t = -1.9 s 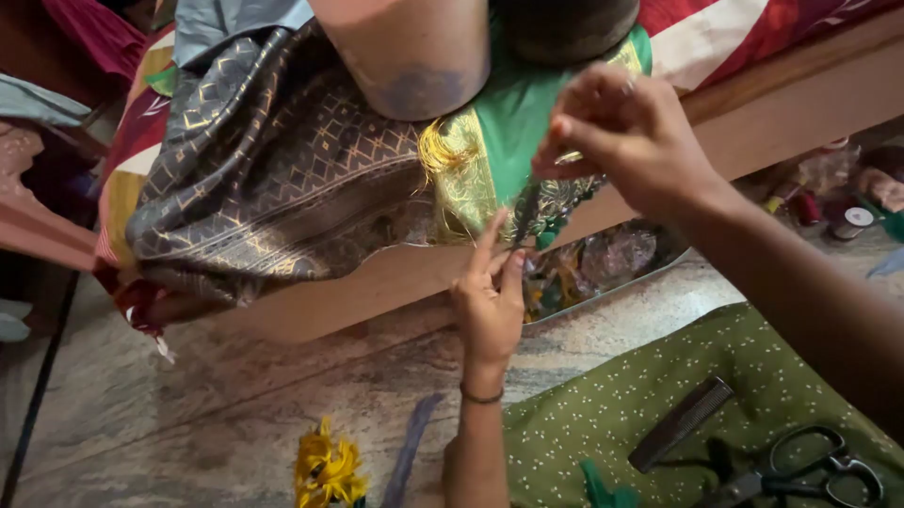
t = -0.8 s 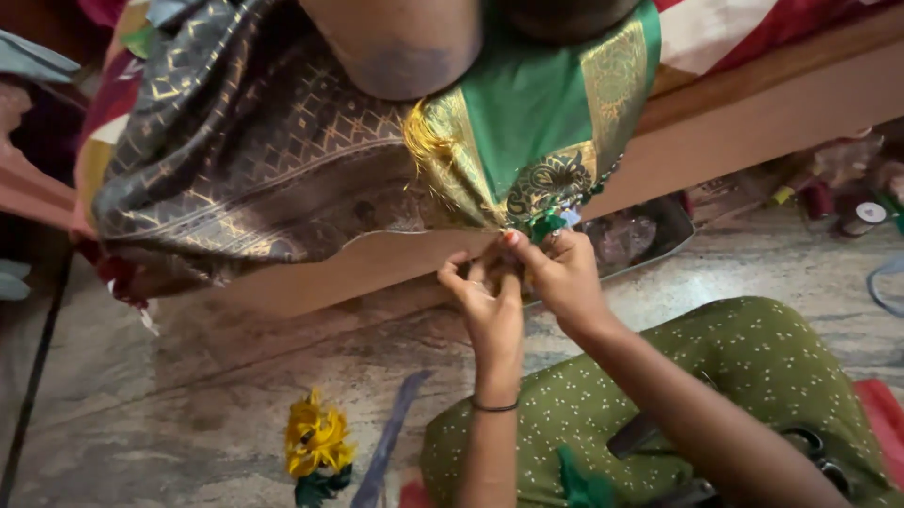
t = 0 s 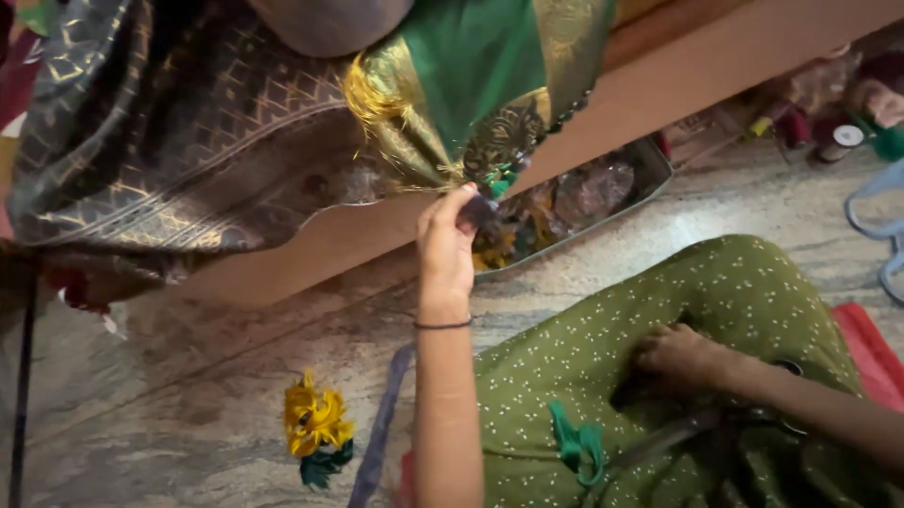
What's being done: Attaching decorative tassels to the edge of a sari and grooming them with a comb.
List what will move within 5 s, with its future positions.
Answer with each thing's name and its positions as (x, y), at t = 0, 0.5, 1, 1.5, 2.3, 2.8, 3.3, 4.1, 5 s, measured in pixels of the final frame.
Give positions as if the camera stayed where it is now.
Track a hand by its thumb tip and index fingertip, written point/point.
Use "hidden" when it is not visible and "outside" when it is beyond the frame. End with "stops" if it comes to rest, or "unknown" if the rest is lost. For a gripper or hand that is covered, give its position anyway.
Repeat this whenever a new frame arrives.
dark comb: (643, 381) (612, 344) (522, 235) (551, 206) (525, 236) (616, 389) stops
blue thread tassel: (479, 212) (473, 219) (473, 214) (477, 203) (467, 213) (464, 201) (473, 204) (467, 195) (457, 199)
green and gold sari: (473, 92) (470, 89) (467, 76) (472, 76) (466, 74) (466, 77) (468, 72) (463, 61) (463, 71)
left hand: (463, 192)/(471, 190) (457, 189)/(471, 194) (454, 185)/(462, 187) (469, 186)/(478, 190) (467, 217)/(486, 219) (445, 226)/(449, 197) (465, 194)/(476, 212) (461, 199)/(472, 194) (459, 203)/(468, 202)
right hand: (662, 382)/(643, 362) (659, 325)/(667, 329) (542, 208)/(514, 186) (536, 190)/(517, 186) (547, 282)/(528, 276) (474, 209)/(470, 215) (471, 224)/(468, 237) (443, 114)/(432, 113) (510, 151)/(501, 148)

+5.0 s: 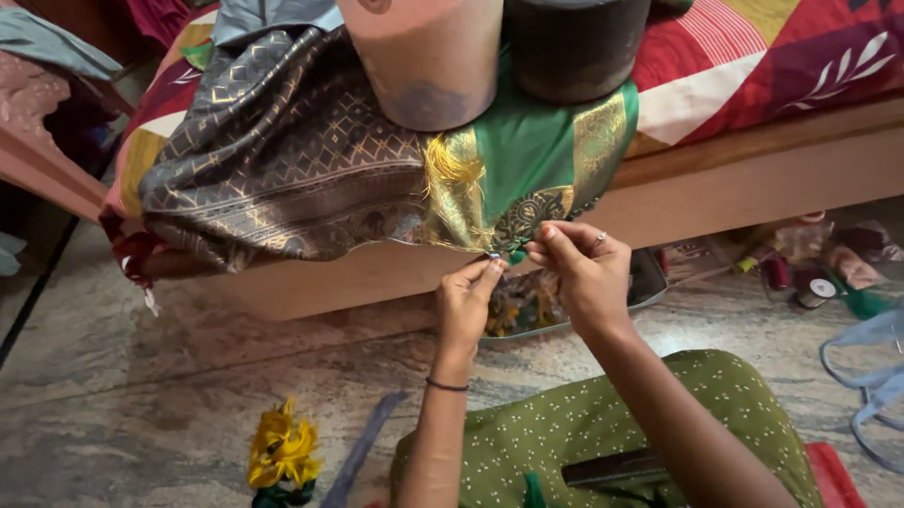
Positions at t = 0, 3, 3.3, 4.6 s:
green and gold sari: (523, 162) (520, 161) (524, 162) (531, 145)

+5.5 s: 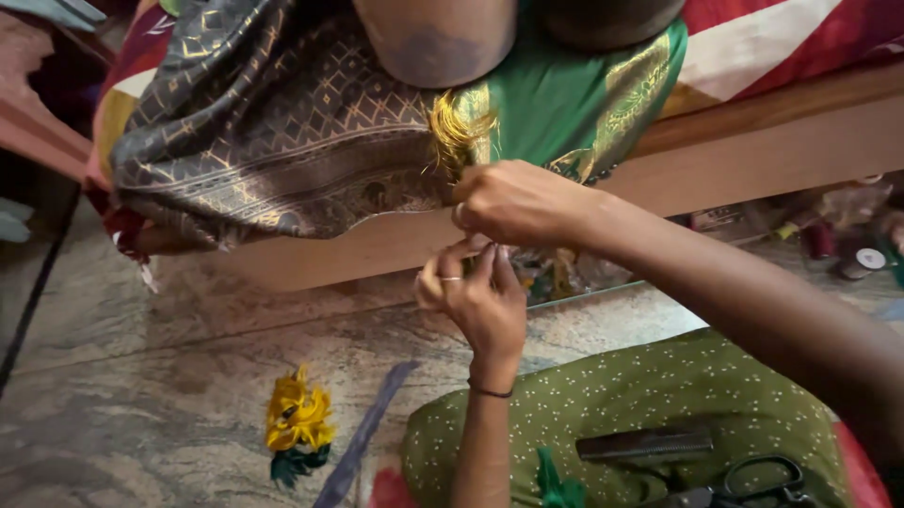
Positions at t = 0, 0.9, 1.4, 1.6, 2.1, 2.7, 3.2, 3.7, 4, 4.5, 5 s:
blue thread tassel: (494, 246) (503, 242) (503, 246) (504, 244) (509, 241) (519, 239) (521, 239) (522, 247) (528, 235) (524, 239) (532, 248)
green and gold sari: (544, 113) (541, 125) (542, 124) (539, 127) (551, 126) stops
left hand: (502, 252)/(498, 246) (507, 254)/(506, 251) (503, 257)/(501, 249) (507, 254)/(515, 253) (517, 252)/(510, 247) (517, 244)/(518, 254) (521, 243)/(519, 253) (529, 256)/(511, 252) (518, 254)/(527, 224) (511, 248)/(512, 236) (519, 244)/(522, 239)
right hand: (476, 223)/(473, 222) (539, 252)/(511, 235) (513, 249)/(490, 231) (524, 254)/(514, 240) (527, 262)/(516, 242) (536, 249)/(537, 237) (537, 245)/(527, 240) (535, 238)/(533, 239) (535, 235)/(533, 237) (538, 237)/(534, 238) (539, 262)/(539, 265)

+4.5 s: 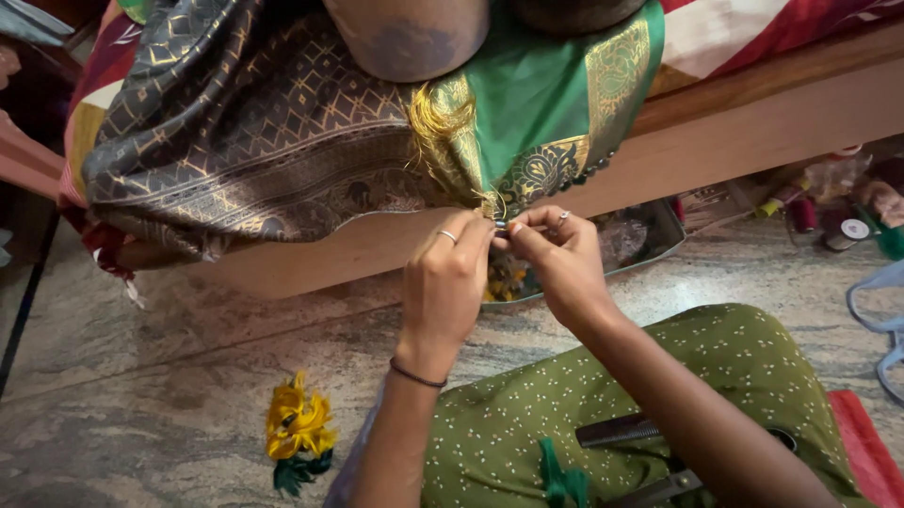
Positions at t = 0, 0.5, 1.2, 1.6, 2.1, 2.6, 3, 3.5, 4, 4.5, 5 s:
blue thread tassel: (501, 229) (509, 237) (504, 231) (499, 232) (500, 232) (505, 233) (506, 241) (506, 235) (506, 229) (515, 230) (523, 249)
left hand: (487, 238)/(488, 225) (496, 234)/(499, 228) (500, 244)/(495, 237) (488, 236)/(489, 237) (488, 236)/(492, 237) (497, 231)/(496, 232) (497, 233)/(494, 226) (502, 229)/(496, 223) (495, 229)/(494, 228) (500, 225)/(499, 224) (513, 226)/(545, 238)
right hand: (516, 226)/(512, 228) (517, 250)/(517, 254) (513, 246)/(508, 230) (516, 241)/(516, 236) (516, 240)/(515, 237) (518, 245)/(518, 241) (523, 235)/(518, 221) (515, 229)/(511, 215) (523, 232)/(522, 226) (529, 231)/(529, 229) (553, 209)/(550, 210)

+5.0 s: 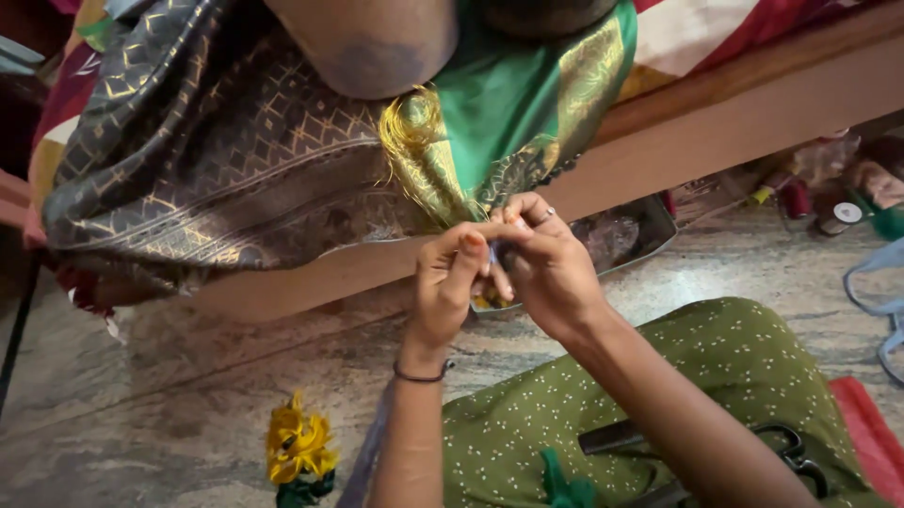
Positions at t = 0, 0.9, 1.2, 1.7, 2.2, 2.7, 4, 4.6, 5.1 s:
black-handled scissors: (713, 478) (713, 478) (713, 478) (730, 459) (776, 390) (687, 340) (648, 328) (651, 380) (641, 369)
blue thread tassel: (489, 257) (482, 239) (471, 239) (464, 228) (465, 223) (459, 237) (468, 224) (470, 240) (471, 250)
left hand: (476, 235)/(510, 245) (469, 234)/(447, 212) (487, 221)/(456, 237) (478, 227)/(450, 221) (445, 225)/(441, 218) (442, 238)/(445, 236) (453, 223)/(457, 212) (452, 224)/(469, 231) (464, 240)/(482, 242)
right hand: (517, 214)/(514, 215) (609, 347)/(611, 337) (727, 453)/(712, 441) (769, 475)/(734, 441) (756, 417)/(763, 409) (642, 366)/(649, 357) (646, 348)/(661, 363) (700, 354)/(704, 335) (714, 344)/(737, 321)

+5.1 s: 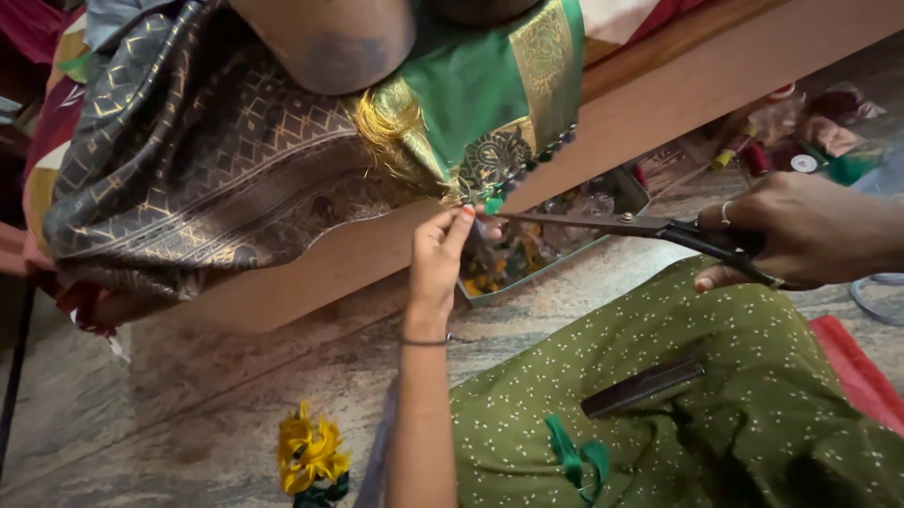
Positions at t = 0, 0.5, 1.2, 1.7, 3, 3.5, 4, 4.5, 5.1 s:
black-handled scissors: (657, 229) (627, 215) (601, 215) (603, 215) hidden hidden hidden hidden hidden
blue thread tassel: (477, 222) (467, 223) (465, 219) (472, 218) (450, 207) (450, 207) (468, 195) (461, 199) (444, 199)
blue thread tuft with needle: hidden hidden hidden hidden (491, 262) (553, 324) (553, 324) (557, 346) (535, 342)
green and gold sari: (469, 102) (469, 102) (469, 102) (469, 102) (469, 102) (469, 102) (469, 102) (465, 103) (443, 102)
left hand: (470, 213)/(487, 215) (467, 229)/(487, 233) (468, 233)/(485, 234) (472, 229)/(488, 231) (473, 247)/(486, 243) (464, 247)/(463, 254) (448, 220)/(448, 203) (456, 205)/(462, 199) (452, 205)/(456, 198)
right hand: (712, 284)/(731, 263) (678, 273)/(684, 235) (629, 269)/(641, 225) (628, 275)/(662, 224) (520, 305)/(520, 291) (569, 363)/(568, 380) (572, 371)/(572, 386) (553, 333)/(561, 336) (474, 191)/(470, 186)

